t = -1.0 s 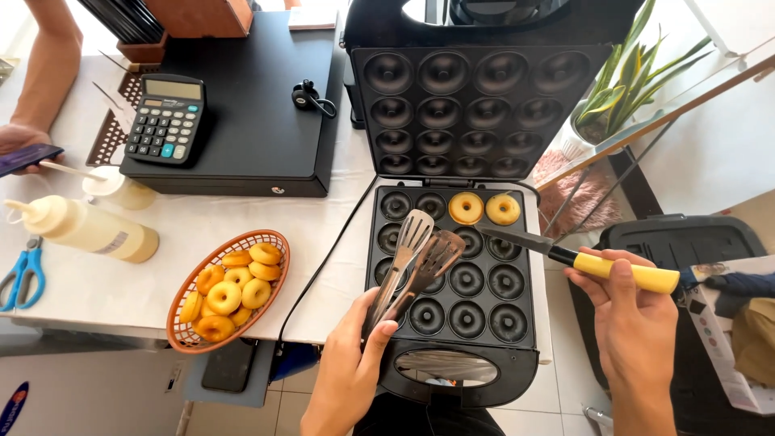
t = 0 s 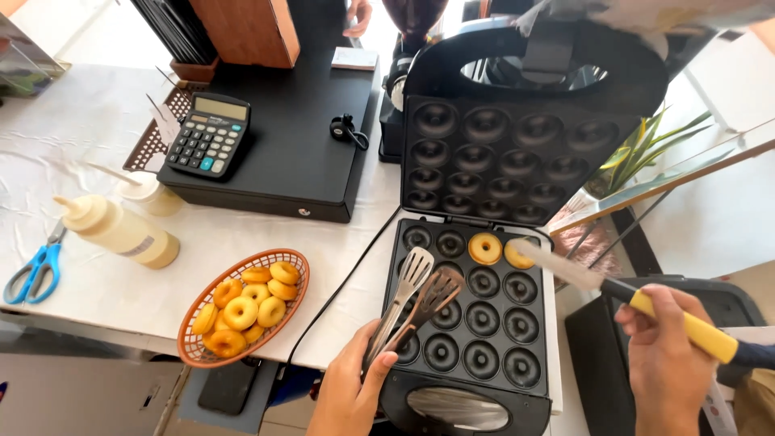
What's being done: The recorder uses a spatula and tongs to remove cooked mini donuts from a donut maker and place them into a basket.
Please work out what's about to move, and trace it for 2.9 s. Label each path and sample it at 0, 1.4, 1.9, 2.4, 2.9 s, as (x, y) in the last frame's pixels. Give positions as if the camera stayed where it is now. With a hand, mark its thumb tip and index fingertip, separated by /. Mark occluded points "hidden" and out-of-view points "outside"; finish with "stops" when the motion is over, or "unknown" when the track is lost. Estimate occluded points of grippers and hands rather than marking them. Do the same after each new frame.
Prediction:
slotted metal tongs: (412, 305) (438, 304) (433, 304) (424, 302) (425, 300)
yellow-handled spatula: (642, 302) (583, 299) (567, 295) stops
left hand: (390, 349)/(381, 322) (419, 342)/(401, 317) (414, 340)/(396, 315) (406, 339)/(385, 314) (408, 338)/(387, 313)
right hand: (661, 296)/(652, 296) (614, 288)/(603, 293) (596, 281)/(583, 288) (597, 284)/(582, 291) (600, 289)/(584, 294)

